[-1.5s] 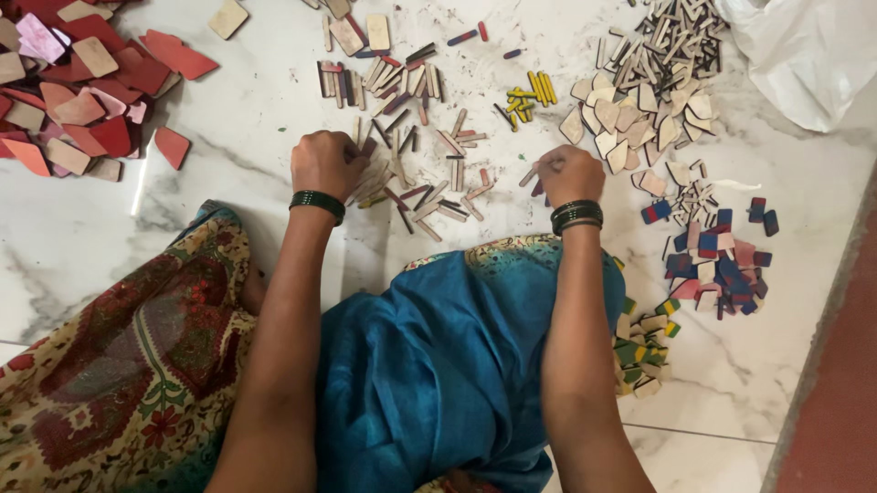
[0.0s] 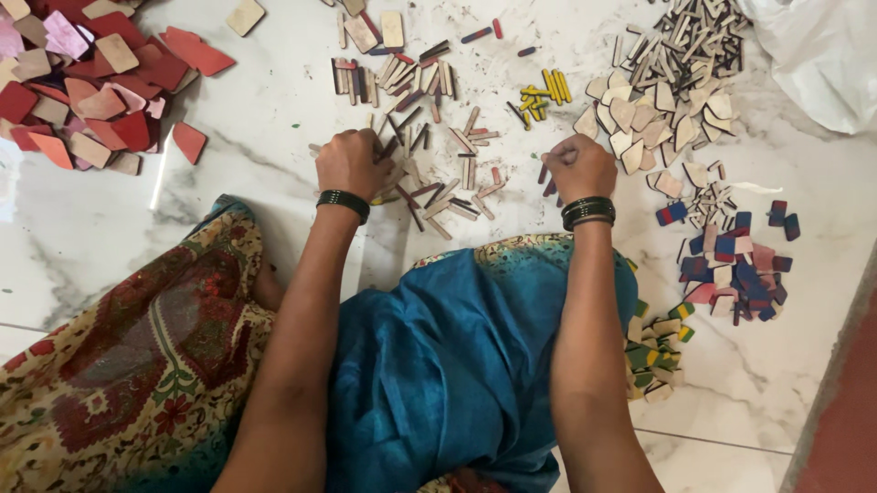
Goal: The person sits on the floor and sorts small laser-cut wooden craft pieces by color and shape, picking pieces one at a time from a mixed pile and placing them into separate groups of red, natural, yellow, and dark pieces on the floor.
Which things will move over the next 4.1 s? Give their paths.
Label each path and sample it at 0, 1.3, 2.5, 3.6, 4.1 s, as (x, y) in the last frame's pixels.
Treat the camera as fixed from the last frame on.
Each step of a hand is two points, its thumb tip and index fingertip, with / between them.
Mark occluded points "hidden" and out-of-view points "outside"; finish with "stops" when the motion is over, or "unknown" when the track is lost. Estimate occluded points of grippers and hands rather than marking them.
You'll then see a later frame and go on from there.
left hand: (388, 162)/(373, 158) (375, 158)/(376, 149) (505, 173)/(509, 164) (423, 146)/(419, 125) (426, 134)/(431, 112)
right hand: (546, 158)/(557, 157) (528, 159)/(527, 156) (570, 132)/(576, 129) (572, 136)/(576, 130) (563, 134)/(566, 127)

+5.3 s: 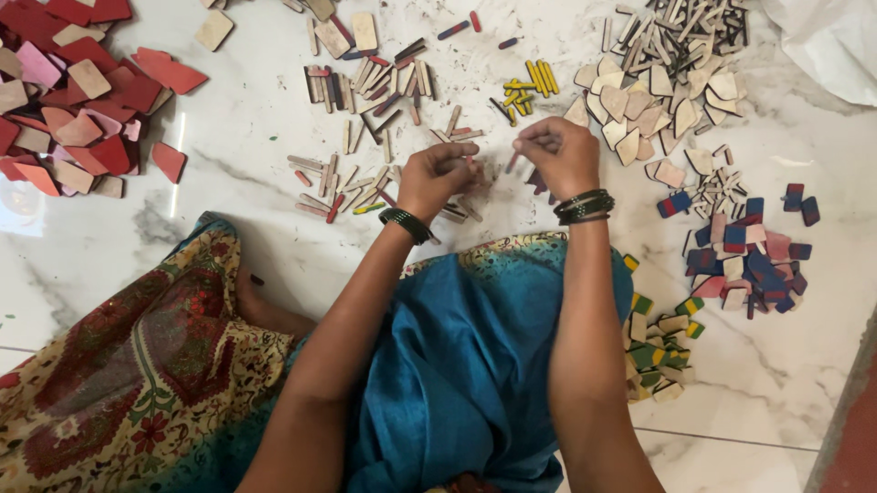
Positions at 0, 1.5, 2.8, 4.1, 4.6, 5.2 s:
maroon wooden stick: (514, 160) (534, 157) hidden hidden hidden hidden
dark red wooden stick: hidden hidden hidden hidden (391, 118) (420, 118)
left hand: (469, 168)/(474, 151) (531, 170)/(524, 165) (503, 161)/(518, 137) (390, 104)/(390, 78) (396, 124)/(388, 118) (415, 133)/(420, 115)
right hand: (517, 144)/(524, 138) (562, 124)/(565, 120) (584, 112)/(583, 110) (532, 135)/(533, 127) (537, 140)/(537, 132) (545, 139)/(544, 131)

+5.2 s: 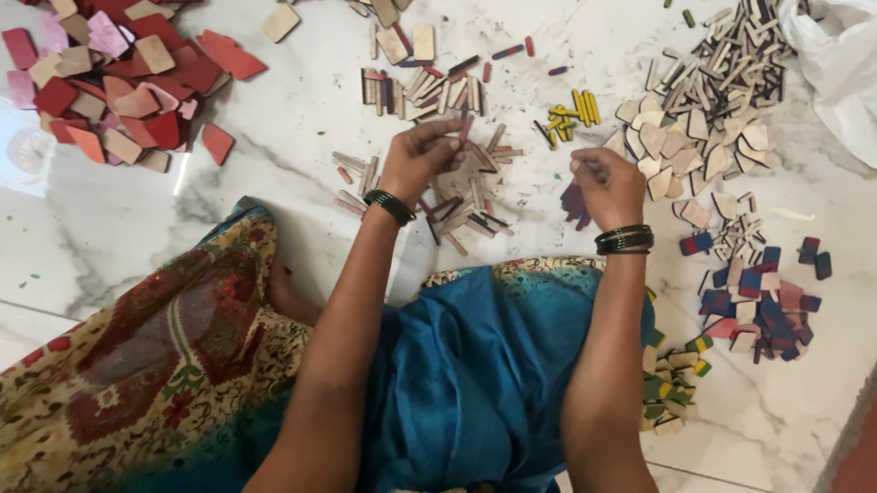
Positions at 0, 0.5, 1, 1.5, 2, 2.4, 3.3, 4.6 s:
dark red wooden stick: (465, 131) (557, 180) stops
dark red wooden stick: hidden hidden hidden hidden hidden hidden (486, 175) (549, 161)
left hand: (453, 144)/(460, 127) (553, 183)/(548, 180) (418, 208)/(419, 201) (448, 231)/(453, 213) (463, 246)/(468, 236) (453, 217)/(455, 204) (457, 196)/(461, 171) (456, 196)/(466, 173)
right hand: (576, 165)/(576, 158) (616, 150)/(614, 147) (574, 163)/(573, 155) (494, 243)/(507, 226) (488, 222)/(498, 213) (497, 217)/(504, 212) (493, 189)/(491, 182) (571, 172)/(562, 161)

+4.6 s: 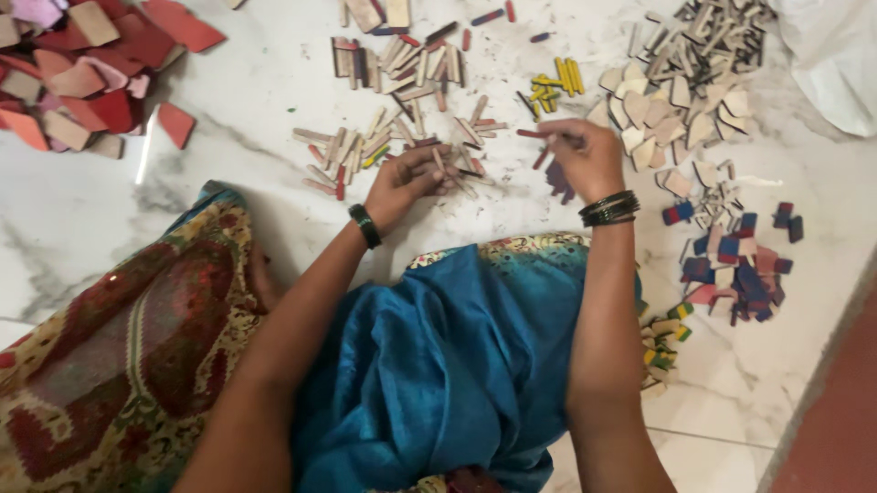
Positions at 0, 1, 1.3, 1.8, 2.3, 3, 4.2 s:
dark red wooden stick: (532, 134) (540, 154) (540, 154) (540, 154) hidden hidden hidden
natural wooden stick: (438, 162) (438, 161) (441, 158) (440, 159) (471, 105) hidden hidden
left hand: (438, 174)/(447, 150) (437, 175)/(448, 152) (441, 168)/(453, 147) (443, 175)/(451, 147) (480, 117)/(461, 95) (396, 126)/(400, 111) (417, 177)/(401, 159)
right hand: (554, 145)/(545, 134) (586, 127)/(579, 119) (559, 118)/(556, 108) (543, 119)/(538, 112) (529, 122)/(525, 117) (535, 120)/(534, 112) (437, 164)/(448, 150)

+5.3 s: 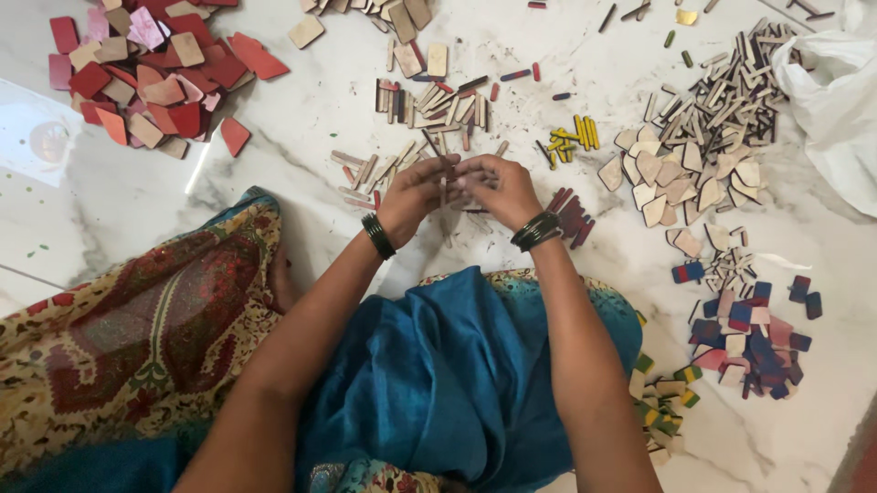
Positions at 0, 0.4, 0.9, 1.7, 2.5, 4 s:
red wooden stick: (434, 148) (452, 155) (474, 165) (564, 203) hidden hidden
left hand: (442, 185)/(456, 160) (450, 203)/(462, 174) (434, 181)/(441, 158) (547, 187)/(556, 170) (436, 247)/(447, 233) (457, 213)/(460, 196)
right hand: (466, 183)/(460, 172) (460, 190)/(469, 186) (482, 183)/(481, 161) (584, 193)/(576, 187) (526, 194)/(530, 191) (500, 197)/(497, 184)

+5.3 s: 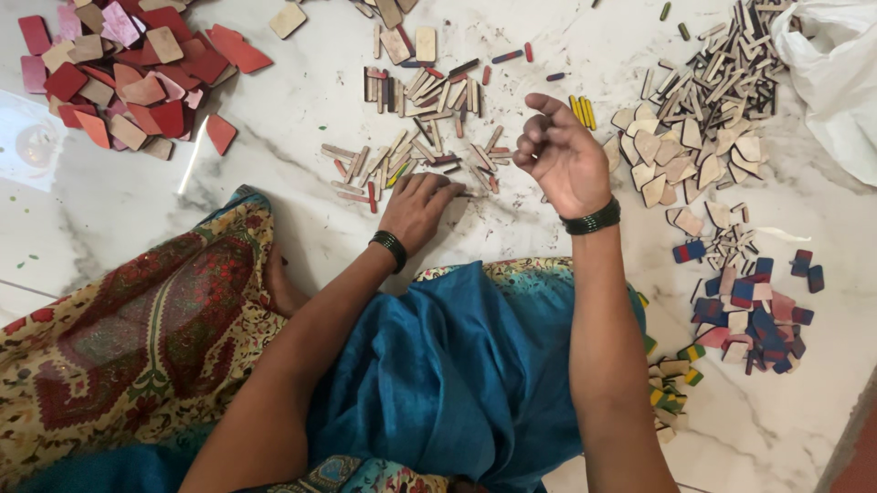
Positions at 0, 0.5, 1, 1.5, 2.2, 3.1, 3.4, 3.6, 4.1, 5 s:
small bunch of natural wooden sticks: (534, 155) (537, 154) (520, 154) (587, 134) (543, 128) hidden hidden hidden hidden hidden
red wooden stick: hidden hidden hidden hidden hidden (467, 172) (468, 178) (472, 173) (565, 173) hidden
left hand: (436, 203)/(459, 187) (435, 204)/(458, 186) (435, 203)/(457, 185) (455, 187)/(464, 178) (462, 187)/(470, 179) (455, 181)/(464, 169) (459, 182)/(466, 167) (459, 182)/(466, 165) (453, 180)/(467, 162) (458, 180)/(474, 166)
right hand: (557, 126)/(532, 105) (592, 95)/(517, 92) (529, 137)/(509, 105) (607, 125)/(607, 89) (536, 137)/(540, 96) (554, 142)/(549, 116) (475, 171)/(470, 165) (481, 166)/(481, 164) (578, 165)/(581, 162) (557, 170)/(561, 164)

